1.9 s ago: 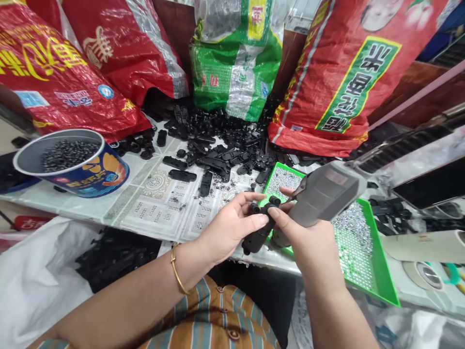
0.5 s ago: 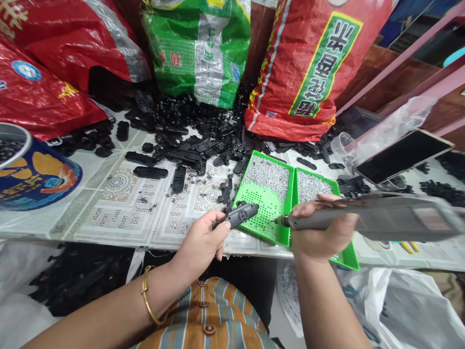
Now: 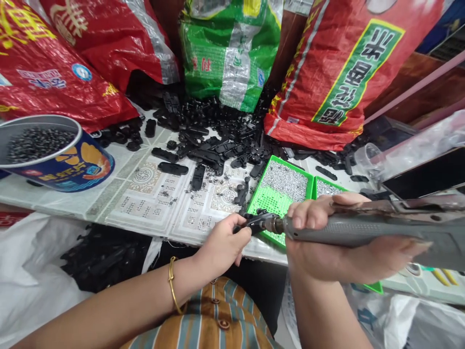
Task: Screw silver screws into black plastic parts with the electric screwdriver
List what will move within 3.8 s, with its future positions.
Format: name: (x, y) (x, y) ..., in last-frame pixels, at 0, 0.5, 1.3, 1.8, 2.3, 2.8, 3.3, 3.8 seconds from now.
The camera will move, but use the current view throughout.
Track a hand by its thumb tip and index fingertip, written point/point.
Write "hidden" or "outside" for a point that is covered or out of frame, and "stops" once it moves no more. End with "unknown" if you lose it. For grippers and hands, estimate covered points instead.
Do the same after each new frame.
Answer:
grey electric screwdriver: (378, 228) (367, 235) (451, 267) hidden hidden hidden hidden (286, 188)
black plastic assembly: (252, 223) (251, 226) (262, 225) (264, 227) (215, 228) (148, 200) (153, 198) (168, 207)
small black plastic piece: hidden hidden hidden hidden hidden (166, 142) (168, 192) (183, 201)
left hand: (250, 229)/(248, 232) (252, 231)/(249, 232) (250, 229)/(248, 233) (249, 241)/(249, 232) (207, 225)/(219, 225) (140, 193)/(154, 196) (150, 194)/(157, 192) (167, 201)/(174, 201)
right hand: (435, 237)/(344, 201) (390, 237)/(324, 222) outside/(421, 230) unknown

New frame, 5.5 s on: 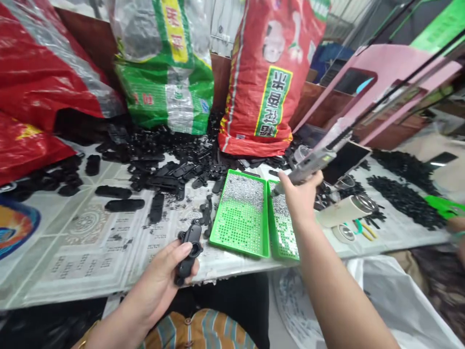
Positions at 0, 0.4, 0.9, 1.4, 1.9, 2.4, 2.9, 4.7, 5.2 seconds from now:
grey electric screwdriver: (308, 168) (360, 206) (356, 222) (351, 223) (345, 245) (296, 249) (283, 253) hidden (298, 182)
black plastic assembly: (188, 252) (215, 252) (221, 254) (222, 254) (222, 254) (219, 253) (219, 252) hidden hidden
left hand: (191, 243)/(195, 250) (218, 244)/(224, 248) (224, 246)/(228, 250) (224, 247)/(226, 251) (224, 245)/(226, 252) (224, 245)/(219, 254) (226, 245)/(222, 253) (208, 176)/(206, 177) (201, 185)/(202, 190)
right hand: (287, 174)/(307, 167) (338, 203)/(325, 200) (339, 220)/(318, 212) (336, 221)/(316, 213) (416, 247)/(340, 225) (331, 241)/(280, 226) (314, 260)/(269, 244) unknown

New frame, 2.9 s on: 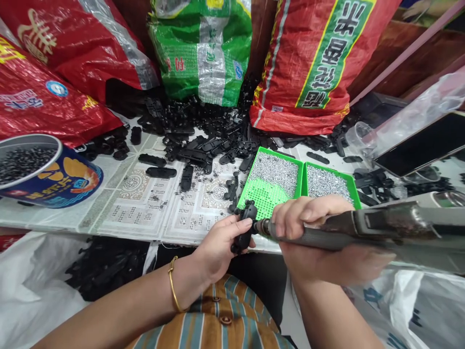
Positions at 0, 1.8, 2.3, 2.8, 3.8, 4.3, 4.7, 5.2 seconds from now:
grey electric screwdriver: (371, 231) hidden (345, 170) stops
black plastic assembly: hidden hidden hidden (211, 190) (157, 222) (164, 218) (172, 220) (177, 225)
left hand: (252, 221)/(247, 228) (237, 152)/(234, 153) (230, 158)/(231, 163) (204, 187)/(211, 179) (158, 206)/(160, 207) (166, 205)/(169, 204) (180, 208)/(179, 205) (183, 215)/(185, 212)

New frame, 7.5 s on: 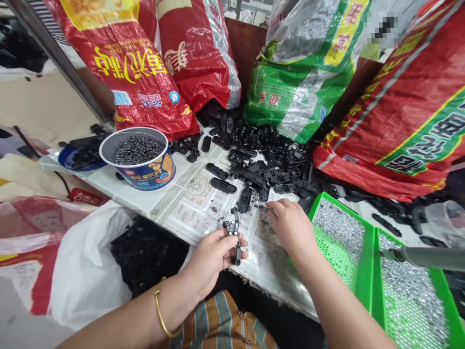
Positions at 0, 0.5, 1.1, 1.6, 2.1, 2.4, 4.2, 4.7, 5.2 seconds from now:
black plastic assembly: (234, 236) (238, 234) (239, 228) (239, 234) (243, 229) (244, 231) hidden hidden (272, 262)
left hand: (238, 237)/(239, 237) (245, 233)/(245, 232) (255, 239)/(251, 234) (245, 230)/(247, 229) (248, 235)/(250, 235) (249, 239)/(251, 237) (236, 125)/(233, 120) (234, 134)/(232, 129) (232, 151)/(232, 148)
right hand: (272, 211)/(267, 209) (268, 221)/(268, 215) (259, 243)/(259, 238) (261, 241)/(262, 247) (253, 238)/(257, 244) (253, 239)/(257, 244) unknown

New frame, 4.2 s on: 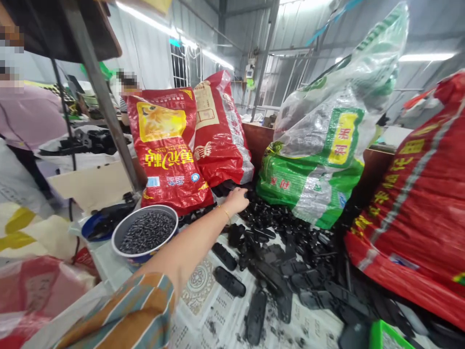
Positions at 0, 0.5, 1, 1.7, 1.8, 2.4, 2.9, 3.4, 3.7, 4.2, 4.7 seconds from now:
left hand: (248, 201)/(245, 194) (245, 208)/(244, 202) (241, 235)/(241, 229) outside outside (259, 340)/(256, 319) outside outside outside outside outside

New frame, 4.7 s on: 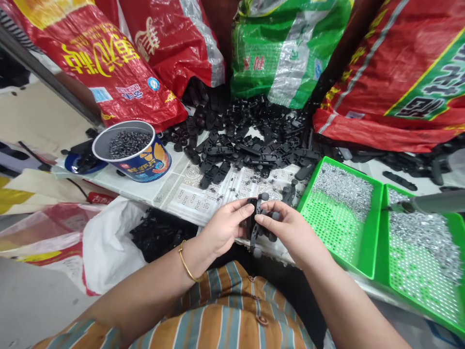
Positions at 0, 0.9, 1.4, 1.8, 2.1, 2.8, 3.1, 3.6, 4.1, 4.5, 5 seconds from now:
black plastic assembly: (262, 220) (264, 216) (265, 221) (266, 220) (266, 220) (267, 220) (270, 218) (270, 214) (271, 216) (272, 217) (272, 211)
oblong black plastic cover: (250, 217) (252, 213) (254, 212) (256, 213) (256, 211) (258, 211) (261, 211) (261, 209) (261, 209) (262, 210) (258, 206)
left hand: (254, 206)/(259, 204) (255, 202)/(257, 205) (257, 201)/(259, 203) (261, 205)/(264, 202) (265, 225)/(264, 195) (265, 217)/(263, 194) (269, 218)/(265, 194) (269, 217)/(265, 194) (269, 216)/(266, 195) (269, 218)/(265, 195) (269, 216)/(261, 187)
right hand: (256, 215)/(259, 210) (259, 210)/(262, 212) (263, 213)/(265, 216) (263, 214)/(266, 214) (263, 214)/(266, 213) (267, 215)/(269, 213) (270, 213)/(271, 212) (270, 209)/(271, 209) (269, 210)/(271, 211) (269, 211)/(272, 211) (273, 220)/(278, 211)

